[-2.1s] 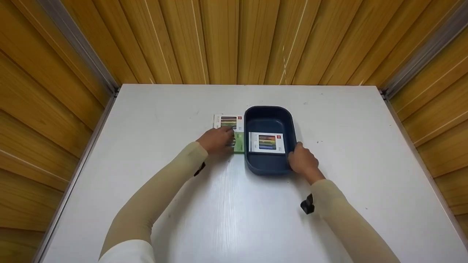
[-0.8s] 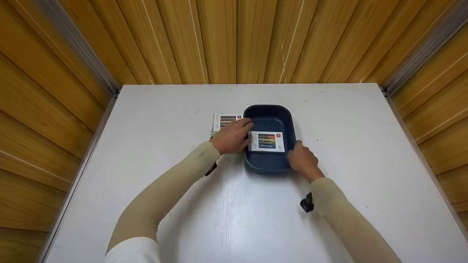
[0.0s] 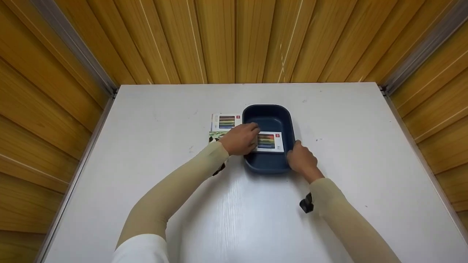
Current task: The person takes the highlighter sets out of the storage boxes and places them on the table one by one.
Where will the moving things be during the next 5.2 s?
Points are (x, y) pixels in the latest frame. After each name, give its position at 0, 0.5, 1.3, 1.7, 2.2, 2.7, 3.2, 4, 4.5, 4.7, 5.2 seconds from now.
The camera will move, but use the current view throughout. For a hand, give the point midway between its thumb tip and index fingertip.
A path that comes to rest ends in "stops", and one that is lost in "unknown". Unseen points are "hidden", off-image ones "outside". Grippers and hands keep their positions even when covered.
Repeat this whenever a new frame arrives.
white highlighter set box: (265, 142) (265, 142) (265, 142) (266, 141) (267, 142) (267, 142) (266, 138) (263, 136) (259, 137) (256, 137) (251, 138)
left hand: (262, 138) (266, 143) (266, 145) (265, 144) (265, 145) (268, 146) (269, 143) (265, 141) (261, 141) (259, 141) (253, 142)

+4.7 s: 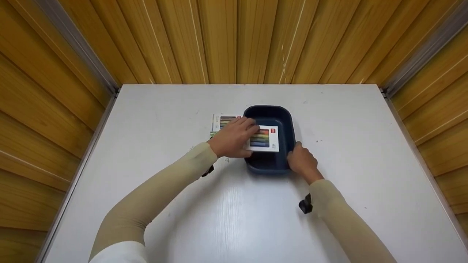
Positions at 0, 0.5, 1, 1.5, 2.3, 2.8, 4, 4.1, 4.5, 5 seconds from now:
white highlighter set box: (257, 138) (252, 139) (248, 139) (244, 138) (234, 141) (231, 142) (222, 157) (224, 159) (227, 162) (226, 164)
left hand: (260, 143) (254, 143) (250, 144) (246, 143) (236, 145) (234, 147) (225, 161) (226, 163) (230, 165) (229, 168)

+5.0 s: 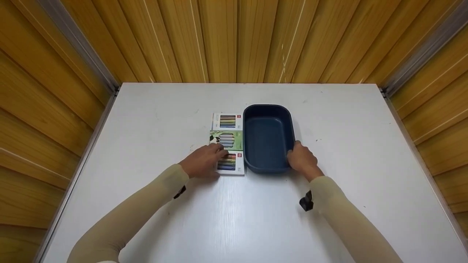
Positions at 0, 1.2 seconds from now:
left hand: (228, 166) (233, 148)

